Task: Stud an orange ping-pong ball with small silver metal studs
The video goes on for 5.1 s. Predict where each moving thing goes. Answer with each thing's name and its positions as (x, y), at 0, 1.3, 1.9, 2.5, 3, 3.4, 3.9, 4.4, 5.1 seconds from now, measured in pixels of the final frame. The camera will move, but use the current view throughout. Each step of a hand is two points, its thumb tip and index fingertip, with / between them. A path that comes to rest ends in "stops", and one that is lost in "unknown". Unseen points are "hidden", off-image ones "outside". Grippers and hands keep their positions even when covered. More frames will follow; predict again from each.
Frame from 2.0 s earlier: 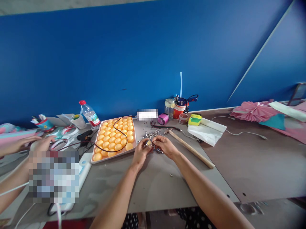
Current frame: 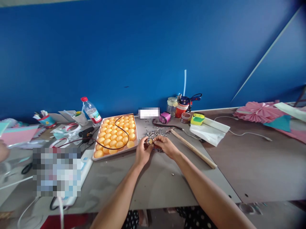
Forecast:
right hand: (154, 143)/(154, 142) (154, 141)/(154, 141) (153, 143)/(153, 143) (154, 144)/(155, 144) (161, 139)/(161, 137) (163, 143)/(161, 143) (158, 139)/(158, 140) (155, 139)/(156, 140) (154, 142)/(155, 142)

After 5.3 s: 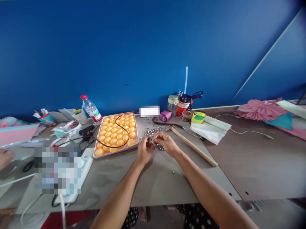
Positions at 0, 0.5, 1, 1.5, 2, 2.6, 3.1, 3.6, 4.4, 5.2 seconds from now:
right hand: (154, 140)/(155, 140) (154, 142)/(153, 143) (154, 142)/(153, 143) (155, 140)/(154, 140) (155, 142)/(153, 142) (156, 143)/(152, 143) (156, 144)/(153, 145) (155, 145)/(154, 145) (160, 134)/(160, 136) (159, 141)/(158, 136)

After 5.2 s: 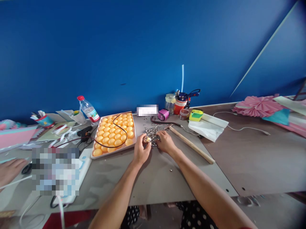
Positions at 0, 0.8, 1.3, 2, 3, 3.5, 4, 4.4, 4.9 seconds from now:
right hand: (157, 140)/(155, 135) (154, 142)/(153, 139) (156, 141)/(155, 142) (158, 138)/(156, 138) (155, 137)/(154, 139) (155, 137)/(153, 134) (154, 137)/(154, 136) (154, 137)/(154, 136) (153, 140)/(152, 140)

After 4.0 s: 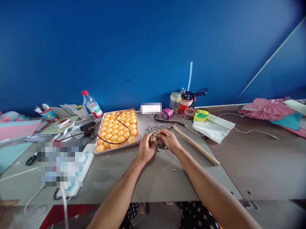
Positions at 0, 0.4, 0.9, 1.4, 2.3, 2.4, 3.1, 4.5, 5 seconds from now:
right hand: (158, 135)/(158, 135) (158, 135)/(157, 134) (156, 138)/(156, 138) (156, 140)/(157, 140) (161, 139)/(159, 140) (161, 138)/(159, 138) (159, 140)/(158, 141) (158, 134)/(158, 136) (159, 135)/(158, 134)

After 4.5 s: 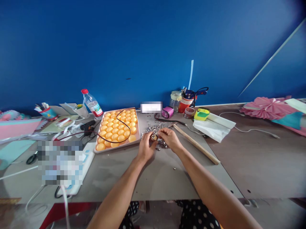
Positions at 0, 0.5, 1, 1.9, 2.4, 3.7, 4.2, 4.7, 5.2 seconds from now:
left hand: (157, 141)/(154, 132) (157, 141)/(154, 133) (157, 143)/(156, 135) (157, 144)/(157, 135) (157, 144)/(157, 135) (156, 142)/(155, 133) (155, 143)/(156, 134) (155, 144)/(156, 135) (155, 144)/(158, 138)
right hand: (158, 133)/(158, 135) (159, 133)/(158, 133) (157, 135)/(157, 136) (157, 135)/(156, 137) (157, 135)/(156, 137) (157, 135)/(158, 136) (157, 139)/(157, 140) stops

